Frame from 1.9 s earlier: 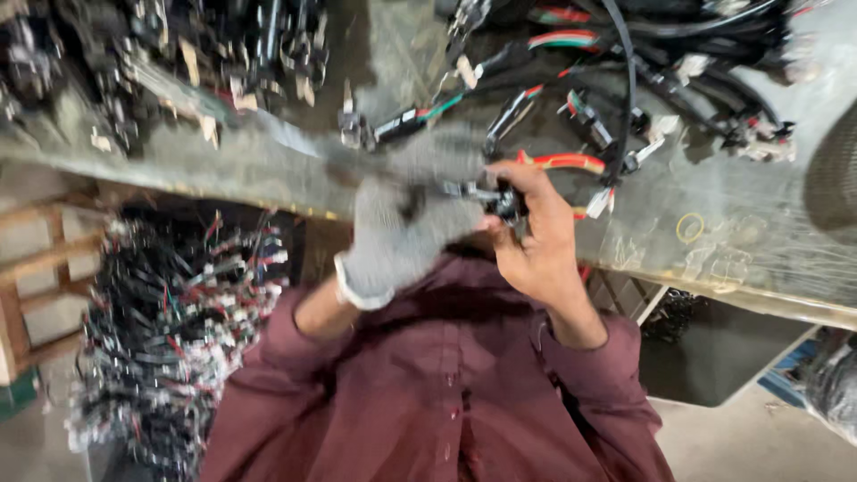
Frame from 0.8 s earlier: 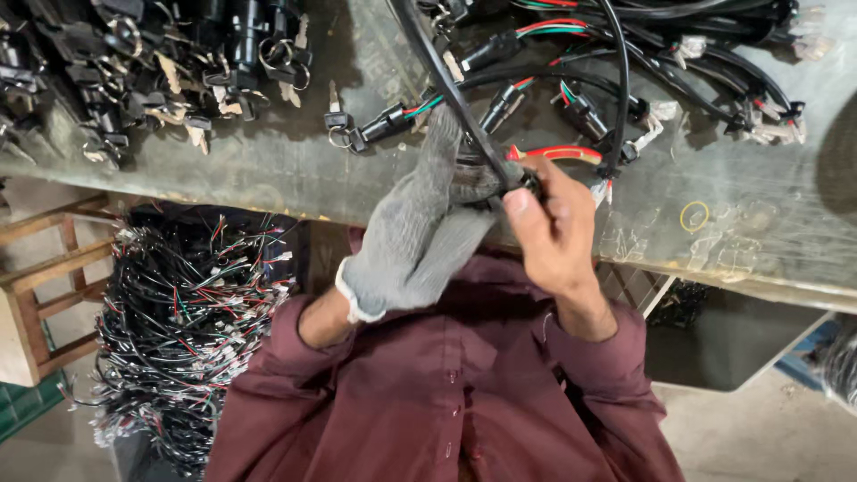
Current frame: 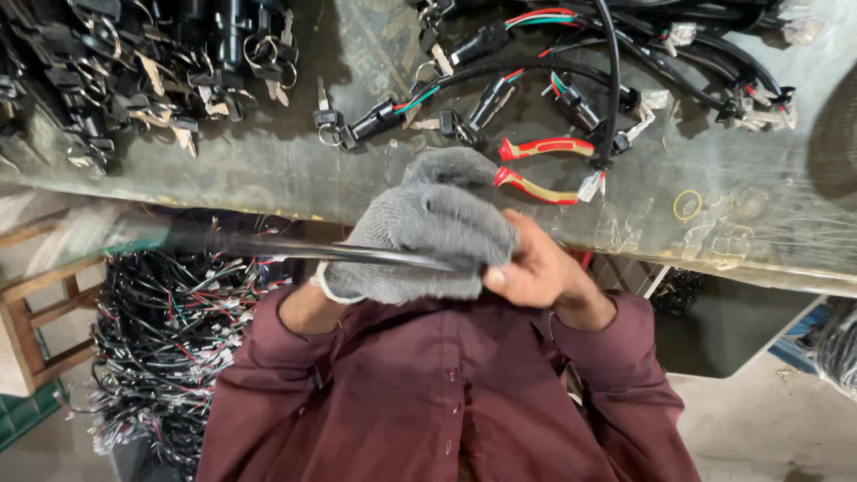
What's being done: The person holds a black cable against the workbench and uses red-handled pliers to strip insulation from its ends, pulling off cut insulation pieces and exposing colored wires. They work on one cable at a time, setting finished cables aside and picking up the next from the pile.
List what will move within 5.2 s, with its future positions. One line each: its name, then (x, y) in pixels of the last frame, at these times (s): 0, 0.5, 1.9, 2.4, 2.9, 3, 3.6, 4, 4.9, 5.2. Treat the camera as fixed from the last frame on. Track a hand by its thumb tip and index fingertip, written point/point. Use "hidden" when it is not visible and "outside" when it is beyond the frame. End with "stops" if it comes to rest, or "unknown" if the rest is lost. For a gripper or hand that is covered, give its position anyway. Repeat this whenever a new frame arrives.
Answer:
red and yellow pliers: (529, 167) (529, 167) (505, 200) (517, 217) (503, 231) (508, 225) (489, 185) (517, 148) stops
black cable with key switch: (321, 252) (435, 75) (555, 105) (599, 114) (597, 118) (607, 124) (578, 110) hidden hidden hidden
black cable with key switch: hidden hidden hidden hidden hidden hidden hidden hidden (464, 284) (375, 210)
left hand: (469, 283)/(488, 255) (457, 177)/(467, 127) (486, 237)/(465, 152) (474, 246)/(469, 179) (471, 244)/(467, 178) (477, 256)/(466, 175) (439, 221)/(430, 167) unknown
right hand: (493, 276)/(453, 239) (479, 219)/(519, 148) (489, 194)/(500, 174) (494, 204)/(521, 193) (479, 235)/(504, 204) (494, 221)/(507, 199) (475, 180)/(502, 162) (572, 41)/outside (456, 318)/(448, 285) (464, 258)/(476, 236)

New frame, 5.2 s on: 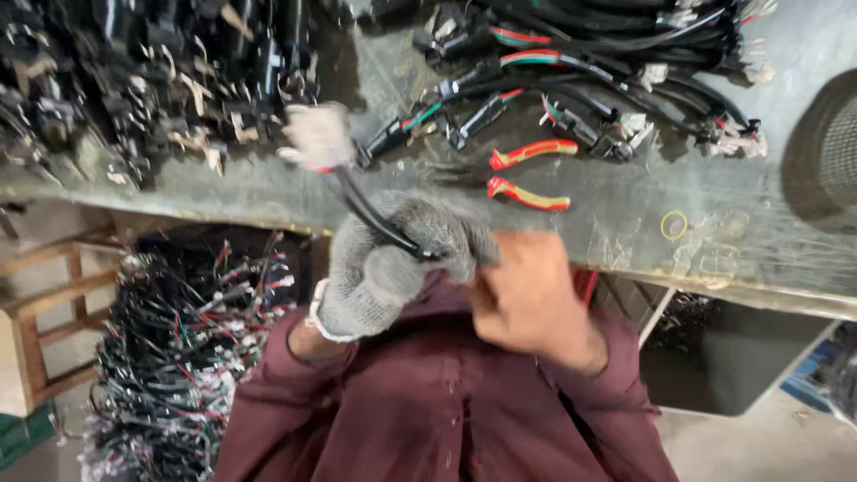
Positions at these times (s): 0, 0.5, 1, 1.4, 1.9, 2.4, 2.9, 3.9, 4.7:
red and yellow pliers: (513, 174) (513, 174) (513, 174) (513, 174) (513, 174) (513, 174) (513, 174) (513, 174) (512, 223)
black cable with key switch: (382, 225) (582, 305) (486, 153) (393, 209) (362, 219) (435, 141) (370, 181) (441, 123) (571, 174)
left hand: (415, 231)/(444, 210) (559, 333)/(551, 282) (449, 239)/(482, 226) (477, 237)/(478, 199) (488, 249)/(472, 211) (471, 247)/(480, 189) (492, 270)/(502, 220) (445, 199)/(445, 159) (437, 278)/(458, 241)
right hand: (465, 274)/(476, 253) outside/(696, 365) (557, 194)/(549, 165) (493, 217)/(507, 176) (495, 234)/(495, 196) (506, 228)/(496, 194) (492, 245)/(471, 211) (472, 223)/(514, 153) (478, 211)/(520, 205)

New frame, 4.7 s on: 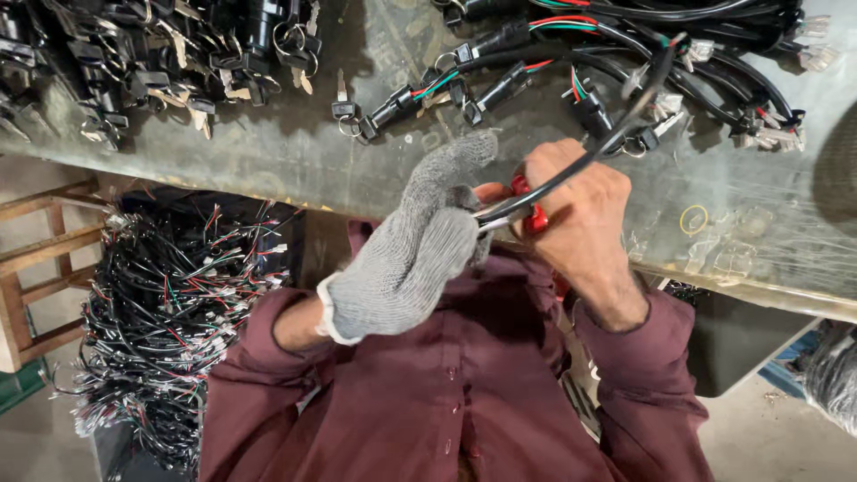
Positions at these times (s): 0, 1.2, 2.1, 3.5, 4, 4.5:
red and yellow pliers: (526, 210) (509, 225) (559, 148) stops
black cable with key switch: (589, 158) (587, 126) hidden hidden hidden hidden
black cable with key switch: hidden hidden hidden (361, 203) (459, 140) (586, 165)
left hand: (439, 260)/(464, 223) (472, 242)/(482, 169) unknown
right hand: (485, 191)/(530, 188) (489, 217)/(507, 201) (589, 64)/(600, 28) (430, 249)/(444, 227) outside/(782, 12) outside/(715, 89)

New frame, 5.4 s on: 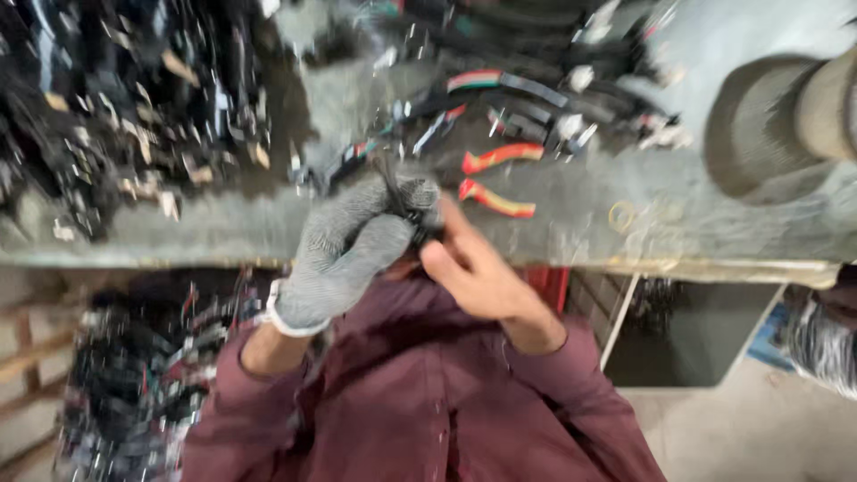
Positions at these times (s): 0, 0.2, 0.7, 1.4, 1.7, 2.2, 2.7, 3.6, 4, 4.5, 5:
red and yellow pliers: (483, 177) (483, 177) (483, 177) (483, 177) (483, 177) (483, 177) (483, 177) (498, 205) (492, 223) (485, 230) (491, 243)
black cable with key switch: (399, 194) (334, 234) (315, 223) (349, 167) (347, 172) (316, 280) (445, 120) (541, 147) (539, 179) (523, 136) (533, 132)
left hand: (400, 220)/(411, 200) (416, 231)/(402, 205) (449, 258)/(412, 168) (453, 242)/(457, 206) (458, 243)/(446, 191) (448, 297)/(468, 257) (448, 225)/(453, 175) (444, 246)/(453, 193) (448, 270)/(451, 207) (466, 265)/(449, 192) (434, 264)/(455, 210)
right hand: (421, 242)/(409, 189) (431, 247)/(440, 205) (465, 242)/(449, 203) (478, 213)/(462, 197) (476, 234)/(462, 228) (467, 291)/(422, 242) (483, 224)/(483, 208) (493, 222)/(490, 195) (477, 212)/(502, 204) (479, 234)/(487, 209) (478, 246)/(496, 232)

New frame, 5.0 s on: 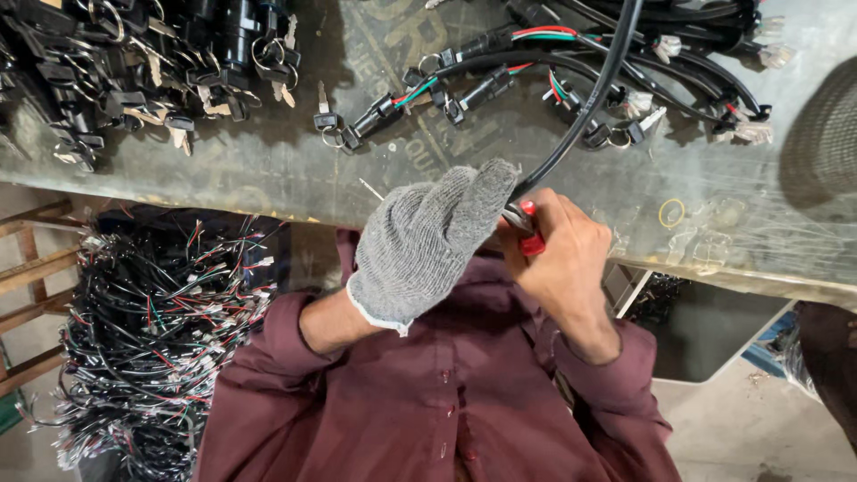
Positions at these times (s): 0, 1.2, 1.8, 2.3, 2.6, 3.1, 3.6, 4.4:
red and yellow pliers: (526, 228) (525, 162) stops
bunch of black cables with key switches: (533, 62) (533, 62) (581, 52) (588, 55) (583, 68) (580, 63) (580, 65) outside
left hand: (457, 238)/(490, 185) (202, 39)/outside (441, 104)/(428, 78) (500, 96)/(504, 26) (504, 120)/(510, 60) (501, 124)/(494, 40) (500, 98)/(477, 10) (461, 73)/outside
right hand: (504, 224)/(527, 211) (533, 102)/(563, 66) (603, 36)/(624, 5) (608, 75)/(639, 51) (608, 96)/(607, 44) (614, 79)/(633, 52) (605, 76)/(622, 43) (690, 25)/outside

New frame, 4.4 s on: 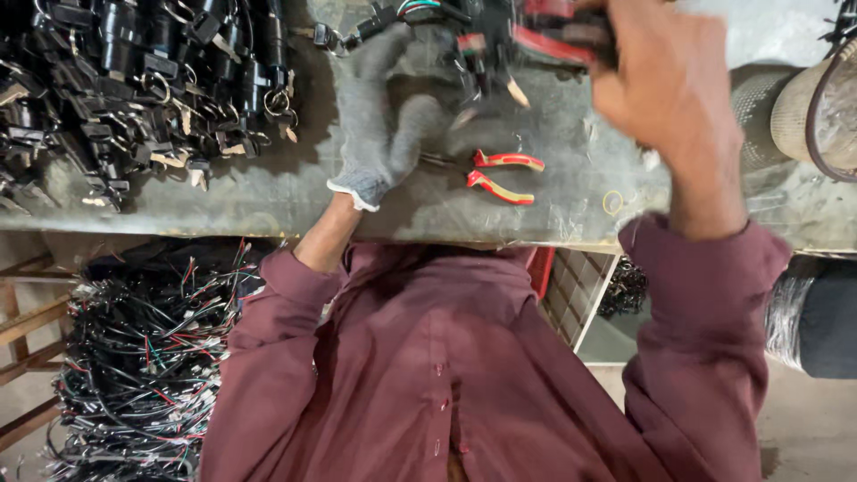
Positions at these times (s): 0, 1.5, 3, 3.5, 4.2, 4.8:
bunch of black cables with key switches: (549, 33) (509, 47) stops
black cable with key switch: hidden (536, 152) (448, 123) (345, 177) (417, 106) (370, 142)
left hand: (430, 103)/(397, 33) (471, 211)/(480, 190) (425, 196)/(464, 184) (461, 212)/(432, 157) (445, 223)/(453, 166) (462, 220)/(474, 180)
right hand: (604, 53)/(607, 25) (533, 180)/(498, 189) (509, 182)/(487, 155) (481, 205)/(477, 173) (484, 199)/(470, 166) (467, 213)/(452, 179)

